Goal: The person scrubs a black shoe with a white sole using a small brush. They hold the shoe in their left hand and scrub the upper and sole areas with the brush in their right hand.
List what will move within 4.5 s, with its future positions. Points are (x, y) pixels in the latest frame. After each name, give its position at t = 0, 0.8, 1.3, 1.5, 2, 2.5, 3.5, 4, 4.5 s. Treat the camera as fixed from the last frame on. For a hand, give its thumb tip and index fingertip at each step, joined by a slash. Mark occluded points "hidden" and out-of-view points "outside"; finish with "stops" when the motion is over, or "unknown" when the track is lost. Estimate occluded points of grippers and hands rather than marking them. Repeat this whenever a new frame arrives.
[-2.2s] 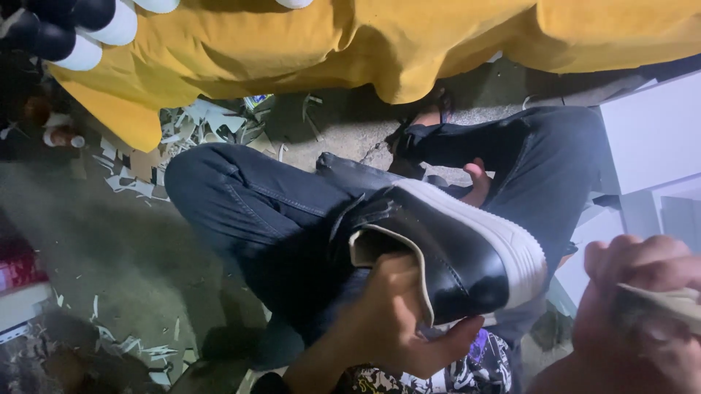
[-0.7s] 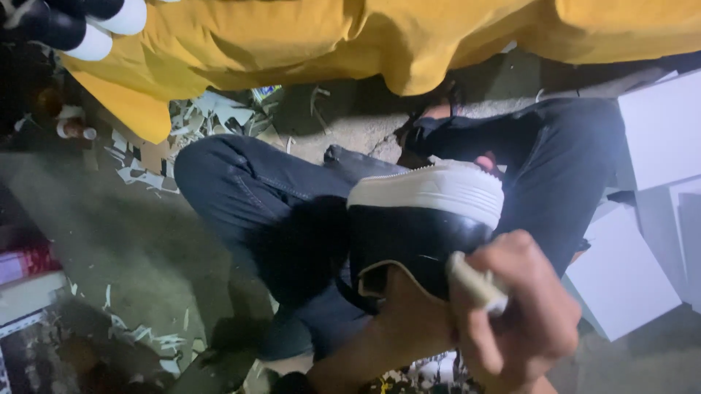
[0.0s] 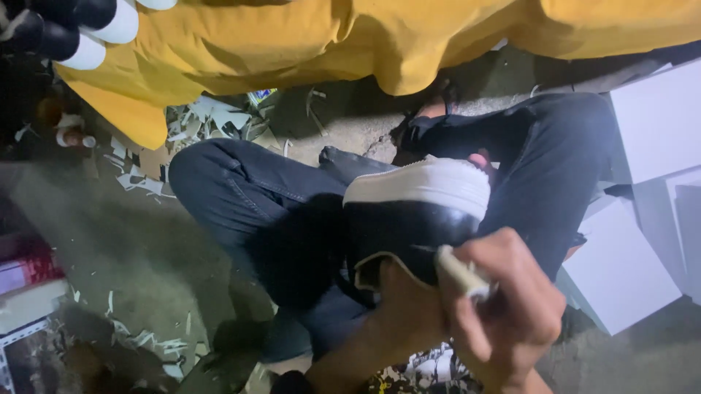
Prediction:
black shoe with white sole: (416, 219) (418, 219) (434, 246) (437, 250) (427, 242) (434, 239) (422, 238) stops
small beige scrubbing brush: (462, 274) (469, 270) (579, 284) (551, 304) (449, 309) (458, 291) (450, 309) (448, 311) (456, 293)
left hand: (478, 353)/(469, 347) (469, 291)/(460, 289) (479, 323)/(461, 262) (464, 343)/(460, 327) (432, 300)/(432, 312) (450, 303)/(449, 315) (423, 318)/(441, 311) (435, 303)/(419, 319) (441, 306)/(446, 312)
right hand: (458, 275)/(449, 265) (461, 266)/(454, 260) (569, 293)/(558, 263) (530, 296)/(525, 278) (446, 296)/(450, 303) (460, 281)/(453, 278) (460, 295)/(447, 307) (457, 294)/(449, 308) (466, 300)/(455, 291)

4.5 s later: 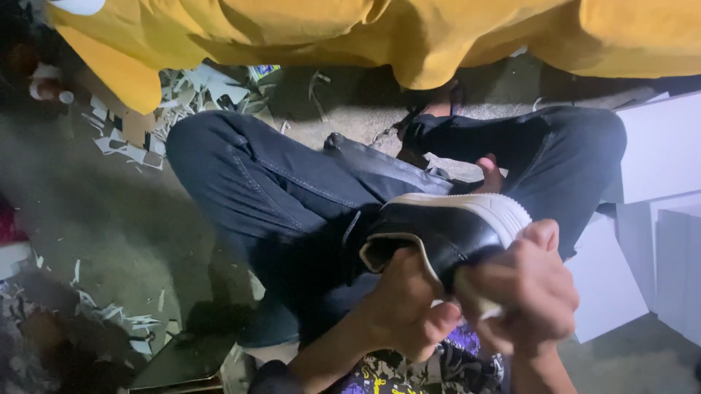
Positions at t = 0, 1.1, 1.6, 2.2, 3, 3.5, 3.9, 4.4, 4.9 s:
black shoe with white sole: (444, 234) (444, 232) (445, 228) (446, 231) (448, 255) (436, 248) (445, 244) (437, 224) (440, 229)
small beige scrubbing brush: (475, 297) (474, 299) (478, 285) (474, 286) (627, 285) (556, 296) (608, 297) (503, 283) (568, 248)
left hand: (460, 308)/(456, 314) (459, 305)/(439, 316) (468, 301)/(457, 312) (468, 309)/(454, 317) (465, 327)/(461, 320) (456, 311)/(461, 280) (461, 330)/(456, 315) (473, 323)/(462, 321) (458, 322)/(491, 314)
right hand: (490, 305)/(471, 294) (480, 296)/(462, 295) (490, 288)/(470, 283) (485, 298)/(466, 281) (620, 298)/(610, 269) (544, 301)/(536, 274) (588, 294)/(593, 271) (511, 322)/(500, 267) (549, 246)/(551, 236)

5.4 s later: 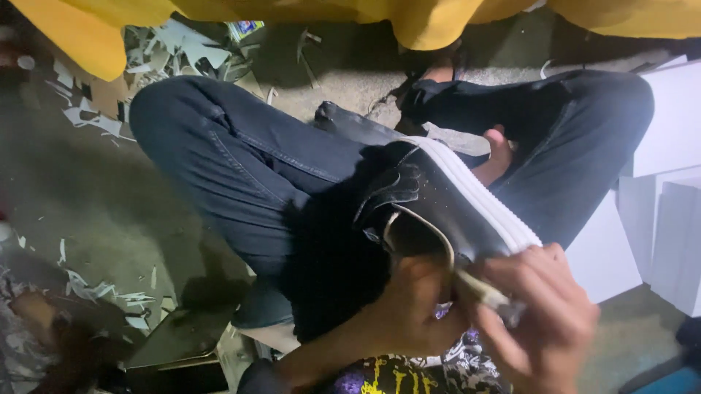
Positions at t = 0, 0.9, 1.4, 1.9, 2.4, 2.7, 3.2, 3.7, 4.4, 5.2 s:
black shoe with white sole: (444, 210) (439, 209) (437, 206) (435, 206) (434, 206) (430, 205) (441, 231) (435, 222) (429, 219) (427, 213)
small beige scrubbing brush: (484, 293) (478, 293) (470, 301) (467, 306) (467, 308) (473, 271) (507, 281) (441, 327) (430, 324) (435, 295)
left hand: (475, 302)/(475, 298) (469, 314)/(469, 307) (461, 313)/(455, 311) (458, 312)/(447, 309) (455, 311)/(449, 303) (460, 312)/(449, 311) (447, 335)/(465, 303) (446, 332)/(414, 321) (413, 277)/(409, 286) (424, 316)/(426, 274)
right hand: (471, 290)/(476, 277) (469, 288)/(466, 279) (477, 307)/(462, 300) (476, 312)/(465, 304) (473, 308)/(468, 311) (477, 289)/(471, 286) (498, 288)/(487, 274) (445, 323)/(440, 319) (431, 321)/(427, 317) (436, 306)/(432, 304)

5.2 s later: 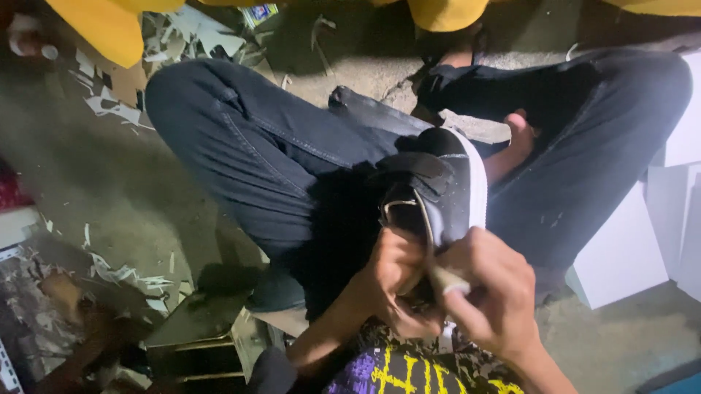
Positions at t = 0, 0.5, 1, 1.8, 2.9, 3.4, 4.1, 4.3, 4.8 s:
black shoe with white sole: (440, 199) (440, 206) (439, 227) (441, 209) (426, 236) (415, 233) (434, 201) (434, 201) (444, 202)
small beige scrubbing brush: (448, 281) (438, 311) (530, 219) (431, 318) (479, 228) (455, 224) (434, 273) (444, 269) (453, 279)
left hand: (435, 303)/(438, 262) (440, 323)/(432, 283) (449, 326)/(429, 304) (416, 243)/(414, 255) (426, 344)/(418, 295) (419, 325)/(401, 290) (408, 297)/(400, 291) (412, 300)/(399, 294) (427, 273)/(425, 258)
right hand: (448, 292)/(444, 290) (441, 298)/(438, 292) (512, 232)/(506, 226) (423, 310)/(427, 309) (471, 244)/(465, 238) (459, 242)/(451, 234) (430, 273)/(434, 275) (437, 281)/(437, 283) (451, 291)/(453, 295)

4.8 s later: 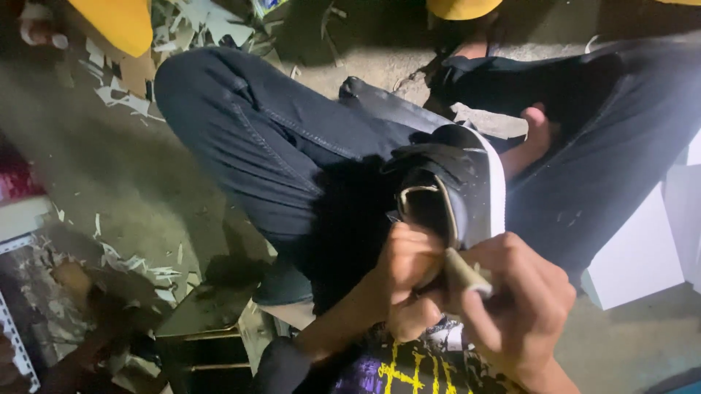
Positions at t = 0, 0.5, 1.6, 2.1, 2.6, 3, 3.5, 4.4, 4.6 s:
black shoe with white sole: (457, 195) (455, 192) (448, 184) (447, 191) (445, 188) (446, 206) (473, 209) (463, 200) (463, 199)
small beige scrubbing brush: (468, 274) (460, 288) (458, 268) (436, 300) (451, 278) (541, 216) (437, 311) (434, 292) (439, 294)
left hand: (439, 266)/(436, 252) (421, 288)/(435, 253) (403, 298)/(413, 278) (395, 287)/(414, 269) (398, 286)/(400, 272) (377, 290)/(423, 282) (366, 257)/(405, 279) (361, 247)/(402, 263) (365, 246)/(407, 264)
right hand: (465, 286)/(467, 290) (463, 278)/(466, 286) (451, 267)/(458, 271) (439, 263)/(460, 294) (443, 270)/(452, 275) (512, 222)/(515, 217) (433, 292)/(438, 280) (427, 279)/(432, 270) (436, 275)/(434, 269)

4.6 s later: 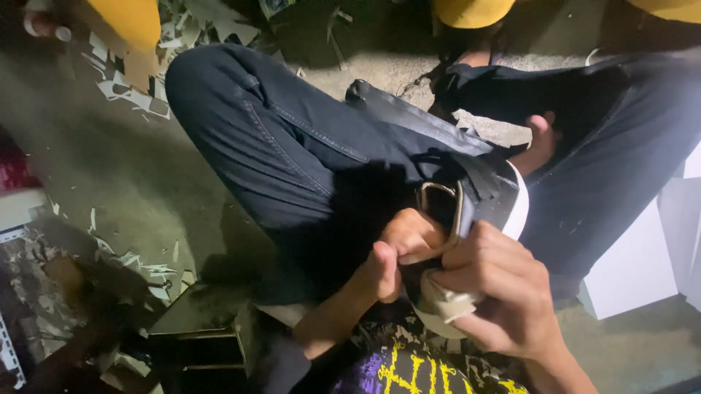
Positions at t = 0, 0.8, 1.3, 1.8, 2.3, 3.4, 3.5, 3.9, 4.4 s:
black shoe with white sole: (473, 208) (470, 207) (476, 204) (464, 246) (470, 220) (432, 230) (433, 227) (445, 223) (442, 222)
small beige scrubbing brush: (447, 300) (465, 254) (446, 278) (529, 207) (469, 263) (509, 213) (506, 215) (504, 206) (476, 208)
left hand: (377, 250)/(413, 270) (365, 244)/(405, 263) (365, 237)/(414, 262) (376, 270)/(403, 275) (361, 239)/(389, 252) (372, 241)/(389, 239) (374, 205)/(415, 214) (409, 204)/(449, 199) (395, 211)/(430, 199)
right hand: (445, 281)/(443, 276) (447, 274)/(439, 270) (431, 273)/(436, 265) (512, 206)/(513, 202) (452, 274)/(456, 276) (500, 212)/(497, 207) (499, 213)/(495, 208) (492, 220)/(490, 216) (487, 218)/(471, 230)

